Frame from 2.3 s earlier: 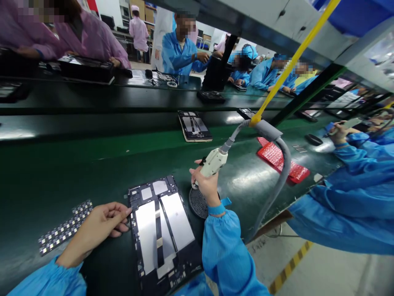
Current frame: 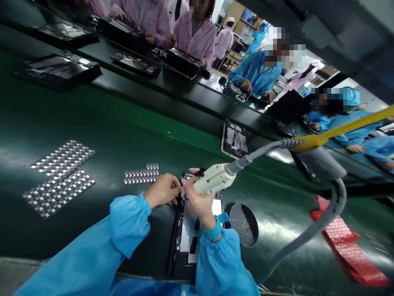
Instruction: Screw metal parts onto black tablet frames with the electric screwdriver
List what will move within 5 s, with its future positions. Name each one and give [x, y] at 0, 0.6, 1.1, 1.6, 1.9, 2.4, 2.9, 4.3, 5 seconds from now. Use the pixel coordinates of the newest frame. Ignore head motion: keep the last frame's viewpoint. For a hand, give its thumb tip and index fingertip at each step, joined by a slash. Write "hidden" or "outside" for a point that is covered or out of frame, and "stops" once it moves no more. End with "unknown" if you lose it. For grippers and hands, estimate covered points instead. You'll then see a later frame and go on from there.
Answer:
white electric screwdriver: [215, 179] [225, 178] [218, 177] [226, 176] [221, 180] [227, 178] [235, 178] [236, 179] [300, 206]
left hand: [181, 190]/[181, 193] [184, 188]/[182, 193] [182, 189]/[180, 194] [230, 186]/[245, 158] [229, 187]/[242, 162] [222, 188]/[226, 165] [184, 196]/[183, 199] [159, 210]/[160, 207] [168, 240]/[168, 248]
right hand: [184, 179]/[192, 170] [190, 177]/[199, 163] [186, 178]/[192, 167] [186, 179]/[193, 183] [186, 183]/[191, 183] [195, 180]/[201, 174] [204, 178]/[210, 166] [204, 180]/[210, 165] [261, 200]/[266, 188]

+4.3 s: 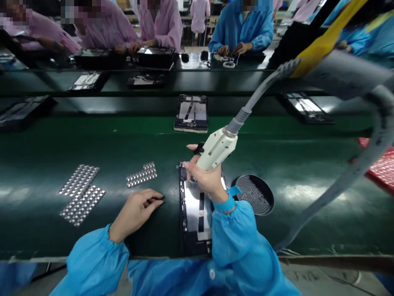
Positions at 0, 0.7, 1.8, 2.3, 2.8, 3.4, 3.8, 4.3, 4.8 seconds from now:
white electric screwdriver: [216, 150] [295, 155] [293, 157] [286, 169] [280, 169] [214, 147] [197, 151] [196, 153] [193, 159]
left hand: [161, 201]/[163, 199] [176, 225]/[179, 232] [253, 212]/[252, 213] [207, 198]/[207, 195] [178, 183]/[174, 181] [187, 189]/[187, 183] [177, 188]/[182, 178] [162, 178]/[164, 167] [162, 179]/[164, 168]
right hand: [184, 162]/[187, 146] [250, 163]/[256, 149] [309, 154]/[264, 151] [251, 167]/[258, 157] [249, 168]/[255, 158] [180, 157]/[184, 143] [170, 161]/[174, 147] [170, 163]/[174, 149] [167, 168]/[171, 157]

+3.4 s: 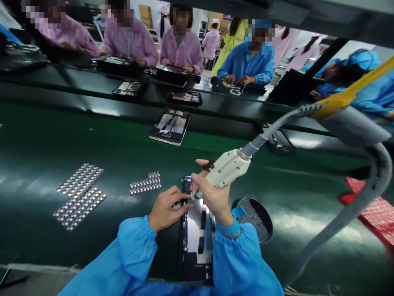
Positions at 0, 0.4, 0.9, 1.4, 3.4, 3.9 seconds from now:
white electric screwdriver: [227, 169] [208, 170] [206, 171] [203, 177] [200, 180] [200, 180]
left hand: [190, 205]/[190, 198] [180, 202]/[185, 193] [166, 189]/[168, 178] [166, 190]/[169, 179] [206, 189]/[206, 164] [210, 291]/[212, 270]
right hand: [193, 174]/[198, 161] [181, 175]/[186, 162] [180, 176]/[184, 164] [176, 181]/[180, 171] [175, 189]/[176, 185] [174, 187]/[178, 178]

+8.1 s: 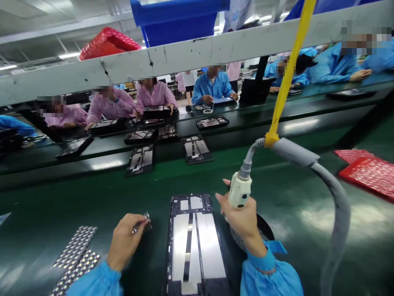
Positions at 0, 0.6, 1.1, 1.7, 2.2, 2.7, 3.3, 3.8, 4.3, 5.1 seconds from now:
white electric screwdriver: [239, 192] [267, 197] [256, 199] [256, 193] [194, 197] [182, 200] [183, 199] [185, 200] [183, 199] [181, 198]
short strip of metal parts: [143, 223] [135, 231] stops
left hand: [148, 221]/[148, 222] [192, 253]/[190, 252] [171, 240]/[168, 235] [172, 238]/[171, 240] [178, 227]/[178, 229] [176, 231]/[176, 226] [177, 227]/[177, 229] [176, 235]/[177, 235] [172, 227]/[174, 226] [174, 228]/[173, 227]
right hand: [218, 193]/[222, 186] [238, 199]/[242, 188] [232, 202]/[235, 193] [218, 199]/[223, 181] [165, 210]/[171, 191] [160, 213]/[164, 194] [159, 211]/[165, 192] stops

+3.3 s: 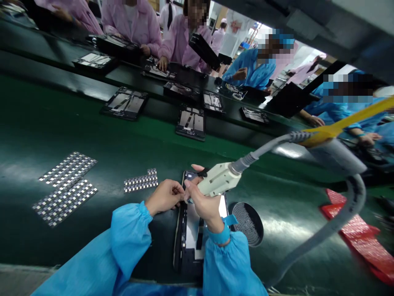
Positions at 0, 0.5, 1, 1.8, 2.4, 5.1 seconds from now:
white electric screwdriver: [219, 179] [226, 183] [222, 180] [216, 178] [215, 178] [279, 201]
left hand: [186, 196]/[184, 197] [186, 204]/[186, 204] [184, 195]/[183, 194] stops
right hand: [187, 180]/[195, 163] [191, 182]/[202, 162] [188, 180]/[197, 163] [185, 178]/[194, 161] [184, 179]/[192, 162] [250, 193]/[257, 186]

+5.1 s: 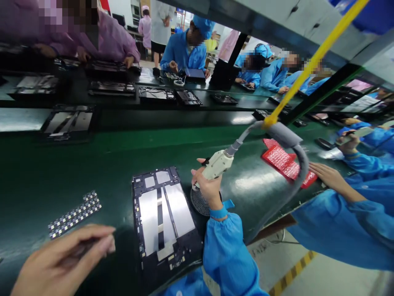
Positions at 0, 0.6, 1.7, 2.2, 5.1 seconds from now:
white electric screwdriver: [217, 165] [146, 161] [140, 165] [139, 169] [228, 167]
right hand: [194, 169]/[199, 160] [108, 179]/[116, 160] [113, 182]/[115, 165] [113, 185]/[114, 175] [206, 170]/[211, 159]

